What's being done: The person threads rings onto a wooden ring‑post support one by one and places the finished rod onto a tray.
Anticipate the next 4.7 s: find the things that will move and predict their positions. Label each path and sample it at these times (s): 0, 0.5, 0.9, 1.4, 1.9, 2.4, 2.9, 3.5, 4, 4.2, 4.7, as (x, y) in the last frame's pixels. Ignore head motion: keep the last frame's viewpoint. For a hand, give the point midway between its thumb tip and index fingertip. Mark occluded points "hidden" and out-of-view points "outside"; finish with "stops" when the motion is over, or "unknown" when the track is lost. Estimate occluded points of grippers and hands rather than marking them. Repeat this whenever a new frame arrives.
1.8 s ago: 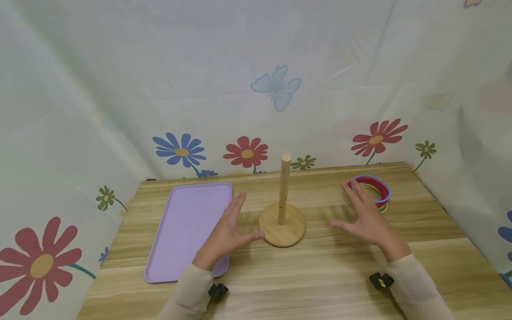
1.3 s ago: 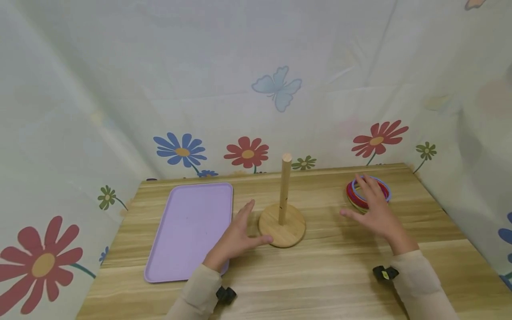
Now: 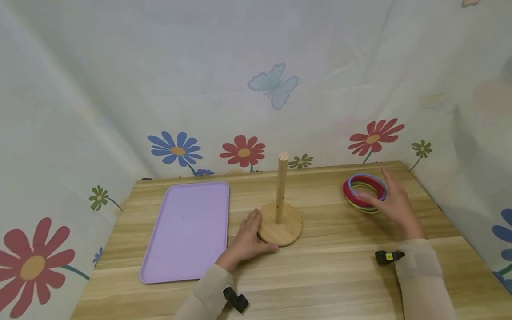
blue plastic ring: (367, 188) (367, 188) (367, 188) (368, 188) (368, 188) (368, 188) (368, 187) (365, 180) (356, 176) (354, 172) (351, 167)
right hand: (364, 179) (363, 182) (362, 185) (361, 186) (362, 186) (363, 188) (363, 186) (359, 180) (351, 175) (350, 173) (347, 168)

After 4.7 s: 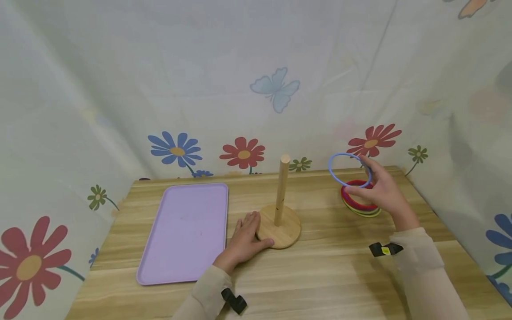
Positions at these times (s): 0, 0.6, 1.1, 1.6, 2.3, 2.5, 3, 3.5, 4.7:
blue plastic ring: (350, 171) (346, 165) (343, 159) (335, 152) (322, 148) (318, 146) (310, 145) (301, 147) (292, 157)
right hand: (346, 171) (340, 165) (338, 160) (332, 155) (320, 151) (316, 149) (307, 149) (299, 150) (291, 160)

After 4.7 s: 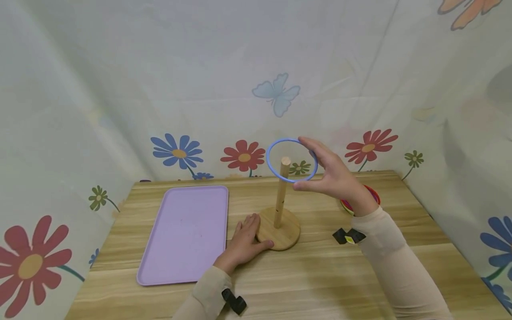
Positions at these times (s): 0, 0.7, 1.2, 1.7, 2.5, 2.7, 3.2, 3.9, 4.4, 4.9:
blue plastic ring: (292, 160) (289, 166) (287, 169) (285, 173) (284, 185) (283, 188) (282, 194) (283, 204) (280, 210) (279, 215)
right hand: (291, 162) (287, 168) (285, 170) (283, 175) (282, 185) (282, 187) (280, 194) (280, 203) (278, 208) (276, 213)

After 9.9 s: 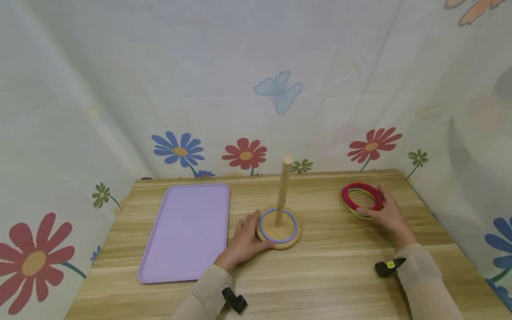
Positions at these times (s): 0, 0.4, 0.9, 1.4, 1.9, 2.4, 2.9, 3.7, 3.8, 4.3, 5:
red plastic ring: (362, 196) (363, 197) (364, 196) (365, 196) (367, 195) (362, 193) (357, 189) (346, 181) (346, 181) (339, 173) (334, 162)

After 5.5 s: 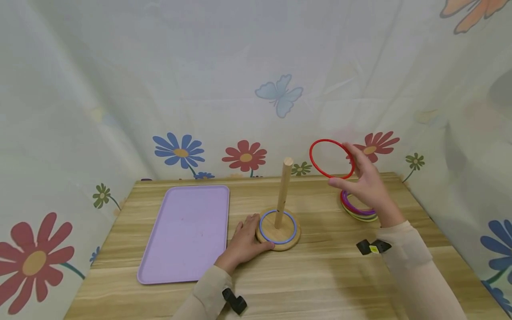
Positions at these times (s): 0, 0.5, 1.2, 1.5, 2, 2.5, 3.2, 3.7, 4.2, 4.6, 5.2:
red plastic ring: (332, 159) (327, 158) (303, 155) (296, 158) (288, 170) (286, 178) (286, 183) (284, 196) (283, 206) (281, 213) (281, 215)
right hand: (329, 162) (325, 160) (302, 158) (294, 162) (286, 173) (285, 180) (285, 185) (283, 195) (281, 204) (278, 211) (277, 215)

